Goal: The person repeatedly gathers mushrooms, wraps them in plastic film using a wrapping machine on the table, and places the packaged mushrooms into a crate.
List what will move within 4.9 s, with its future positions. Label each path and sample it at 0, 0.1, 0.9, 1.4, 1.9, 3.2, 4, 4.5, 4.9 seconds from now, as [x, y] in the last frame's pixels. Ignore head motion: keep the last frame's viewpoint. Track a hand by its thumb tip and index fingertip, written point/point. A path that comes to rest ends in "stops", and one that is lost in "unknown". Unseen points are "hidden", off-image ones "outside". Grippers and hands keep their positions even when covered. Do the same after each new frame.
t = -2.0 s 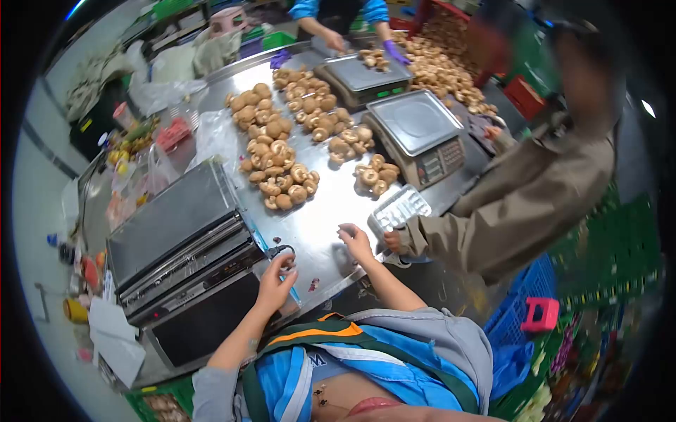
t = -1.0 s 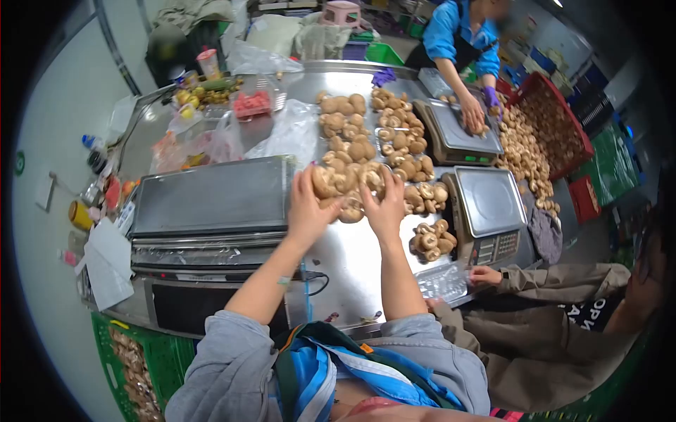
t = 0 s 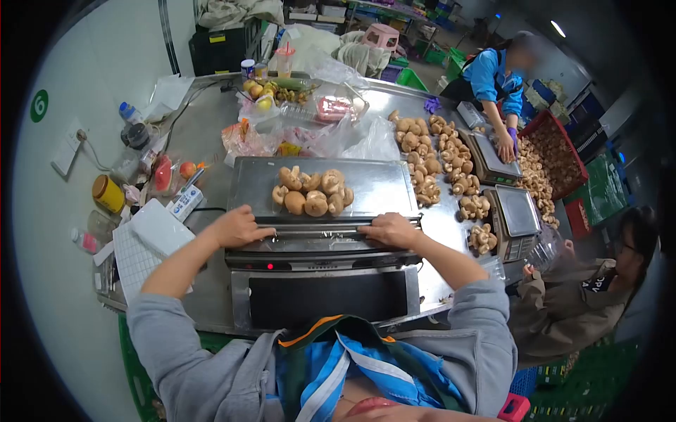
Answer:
clear tray of brown mushrooms: [313, 193] [313, 193] [314, 219] [320, 290] [329, 333] [208, 347] hidden hidden hidden
clear tray of brown mushrooms: [482, 239] [482, 239] [482, 239] [482, 239] [482, 239] [482, 239] [481, 239] [462, 240] [464, 203]
left hand: [256, 234]/[272, 232] [262, 238]/[271, 231] [272, 206]/[275, 213] [275, 293]/[276, 302] [304, 337]/[305, 335] [200, 346]/[207, 347] [452, 275]/[452, 262] [464, 236]/[447, 223] [466, 201]/[453, 191]
right hand: [375, 236]/[363, 226] [372, 236]/[370, 229] [356, 197]/[350, 202] [362, 278]/[358, 284] [342, 329]/[332, 332] [271, 371]/[265, 359] [494, 229]/[495, 226] [481, 231]/[485, 228] [484, 198]/[490, 189]

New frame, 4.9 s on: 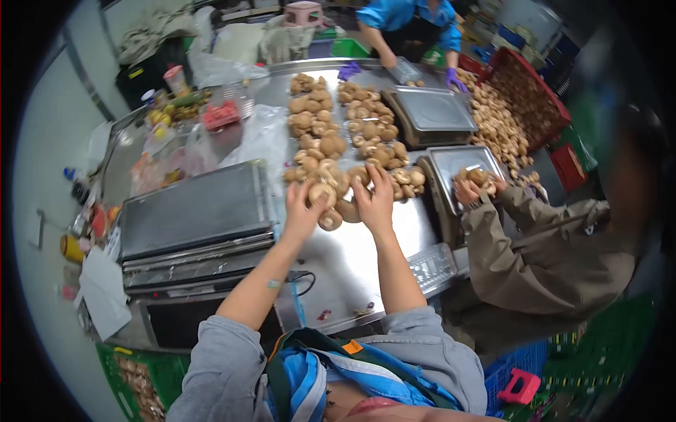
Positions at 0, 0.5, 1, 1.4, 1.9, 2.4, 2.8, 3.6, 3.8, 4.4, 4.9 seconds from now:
clear tray of brown mushrooms: [335, 195] [168, 221] [163, 222] [163, 222] [162, 221] [151, 248] [185, 312] [217, 367] [237, 384] [152, 387] [155, 403]
left hand: [324, 195]/[312, 182] [140, 220]/[148, 216] [120, 268]/[128, 264] [130, 270]/[130, 264] [147, 203]/[149, 197] [129, 244]/[140, 241] [154, 307]/[161, 316] [213, 367]/[221, 364] [231, 381]/[240, 377] [154, 395]/[147, 380] [154, 409]/[152, 404]
right hand: [355, 183]/[370, 167] [171, 212]/[188, 192] [217, 262]/[198, 251] [209, 266]/[210, 261] [181, 188]/[181, 183] [173, 227]/[172, 224] [204, 301]/[208, 314] [207, 371]/[206, 374] [212, 368]/[214, 357] [160, 392]/[157, 369] [159, 403]/[153, 392]

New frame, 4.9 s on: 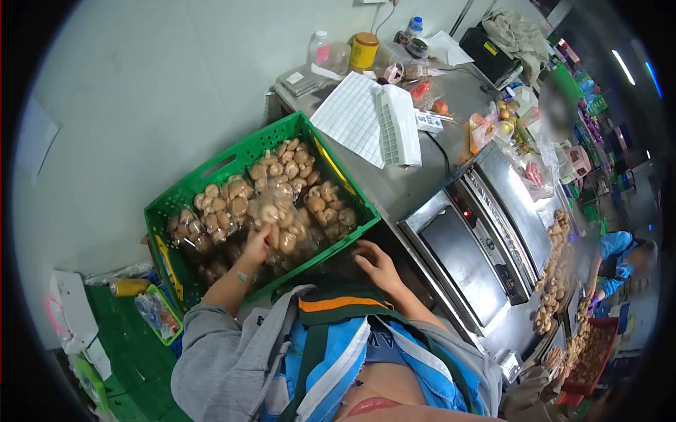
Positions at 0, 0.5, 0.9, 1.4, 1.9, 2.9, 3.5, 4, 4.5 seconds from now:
clear tray of brown mushrooms: [281, 223] [302, 214] hidden hidden hidden hidden hidden hidden hidden
clear tray of brown mushrooms: [544, 319] [544, 319] [544, 319] [544, 319] [530, 316] [529, 210] [543, 205] [515, 209] [518, 236]
left hand: [270, 224]/[271, 217] [301, 231]/[291, 224] [486, 306]/[490, 301] [500, 305]/[502, 304] [528, 310]/[524, 295] [523, 184]/[519, 176] [518, 176]/[520, 178] [515, 179]/[516, 179] [516, 197]/[510, 206]
right hand: [357, 259]/[359, 242] [406, 278]/[407, 271] [534, 323]/[534, 320] [550, 319]/[551, 320] [537, 320]/[537, 321] [539, 229]/[546, 228] [547, 262]/[542, 262] [541, 216]/[537, 212] [551, 247]/[536, 249]

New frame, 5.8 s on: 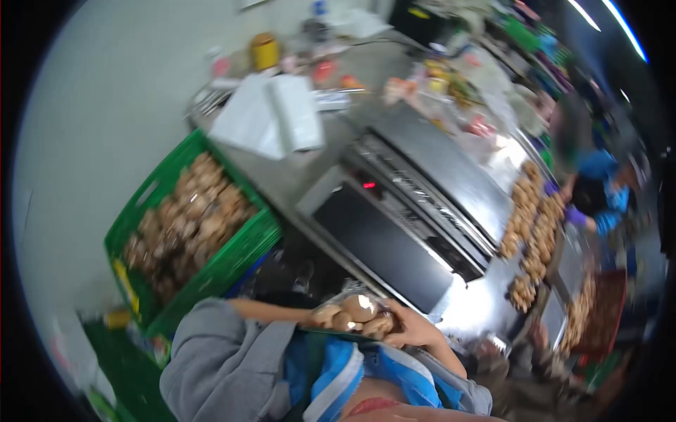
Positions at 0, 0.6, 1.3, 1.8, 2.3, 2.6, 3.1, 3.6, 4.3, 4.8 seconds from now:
clear tray of brown mushrooms: [232, 209] [208, 207] [198, 187] [561, 292] [552, 322] [552, 322] [552, 322] [549, 319] [445, 205] [187, 213]
clear tray of brown mushrooms: [354, 314] [159, 253] [187, 253] [251, 184] [402, 221] [435, 221] [433, 227] [311, 203] [209, 233] [201, 227]
left hand: [355, 316]/[368, 310] [140, 252]/[150, 247] [176, 253]/[177, 248] [253, 177]/[258, 175] [411, 197]/[414, 203] [444, 201]/[444, 209] [434, 209]/[439, 215] [292, 199]/[284, 192] [201, 228]/[210, 238] [175, 226]/[186, 221]
right hand: [387, 332]/[379, 301] [209, 215]/[213, 205] [233, 170]/[240, 166] [540, 311]/[546, 312] [536, 303]/[531, 295] [517, 311]/[514, 303] [542, 318]/[545, 321] [559, 317]/[557, 311] [465, 219]/[448, 203] [189, 239]/[193, 194]

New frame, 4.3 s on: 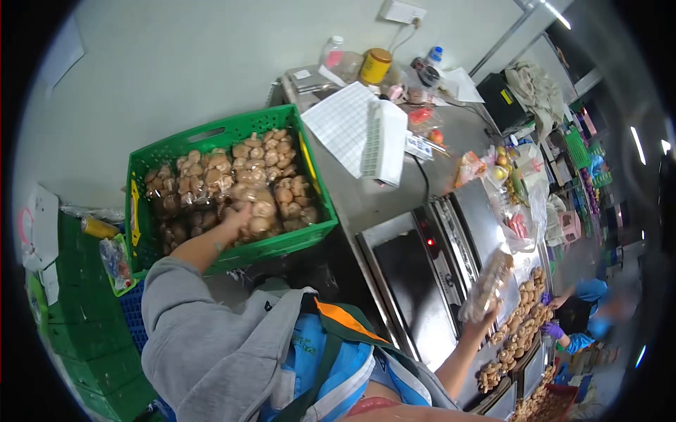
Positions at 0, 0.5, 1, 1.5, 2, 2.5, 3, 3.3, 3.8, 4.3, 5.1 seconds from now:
clear tray of brown mushrooms: [488, 287] [263, 189] [239, 221] hidden hidden hidden hidden hidden hidden hidden hidden
clear tray of brown mushrooms: [254, 210] [256, 204] [261, 196] hidden hidden hidden hidden hidden hidden hidden hidden
clear tray of brown mushrooms: [490, 377] [490, 377] [490, 377] [490, 377] [488, 376] [475, 369] [517, 326] [494, 259] [500, 252] stops
left hand: [246, 201]/[249, 214] [242, 195]/[252, 193] [225, 222]/[230, 221] [382, 242]/[388, 239] [471, 373]/[473, 372] [476, 374]/[490, 354] [517, 330]/[531, 306] [498, 251]/[504, 236] [464, 210]/[467, 223] [459, 226]/[467, 230] [496, 226]/[496, 225]
right hand: [500, 303]/[489, 286] [263, 220]/[291, 178] [299, 239]/[310, 217] [456, 342]/[460, 339] [501, 386]/[504, 389] [490, 375]/[494, 375] [529, 337]/[535, 337] [510, 278]/[518, 278] [492, 321]/[496, 308] [487, 311]/[489, 311] [510, 271]/[507, 268]

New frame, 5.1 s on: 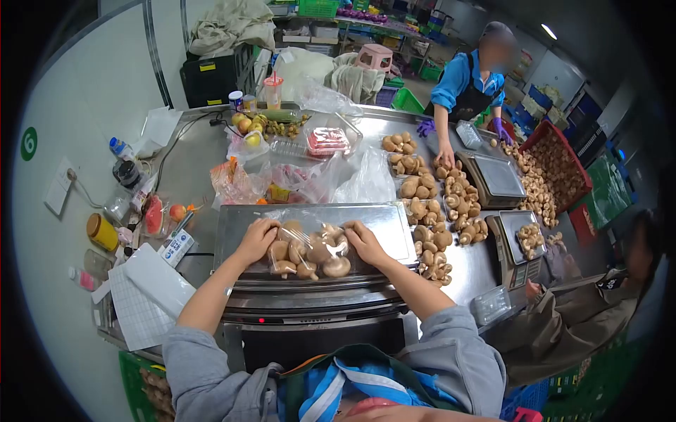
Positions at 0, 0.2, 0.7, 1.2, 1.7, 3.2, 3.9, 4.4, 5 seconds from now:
clear tray of brown mushrooms: [309, 250] [311, 276] [317, 342] [325, 382] outside outside hidden hidden hidden
clear tray of brown mushrooms: [433, 265] [433, 265] [433, 265] [433, 265] [433, 265] [433, 265] [427, 272] [454, 273] [322, 238]
left hand: [275, 230]/[277, 225] [273, 256]/[279, 255] [277, 340]/[283, 350] [280, 380]/[287, 383] outside outside [431, 263]/[408, 257] [464, 272]/[448, 256] [322, 232]/[296, 217]
right hand: [346, 231]/[341, 230] [354, 254]/[347, 253] [361, 326]/[353, 337] [368, 374]/[361, 379] [386, 413]/[369, 402] [326, 405]/[324, 397] [452, 255]/[454, 253] [475, 270]/[484, 259] [349, 232]/[365, 215]

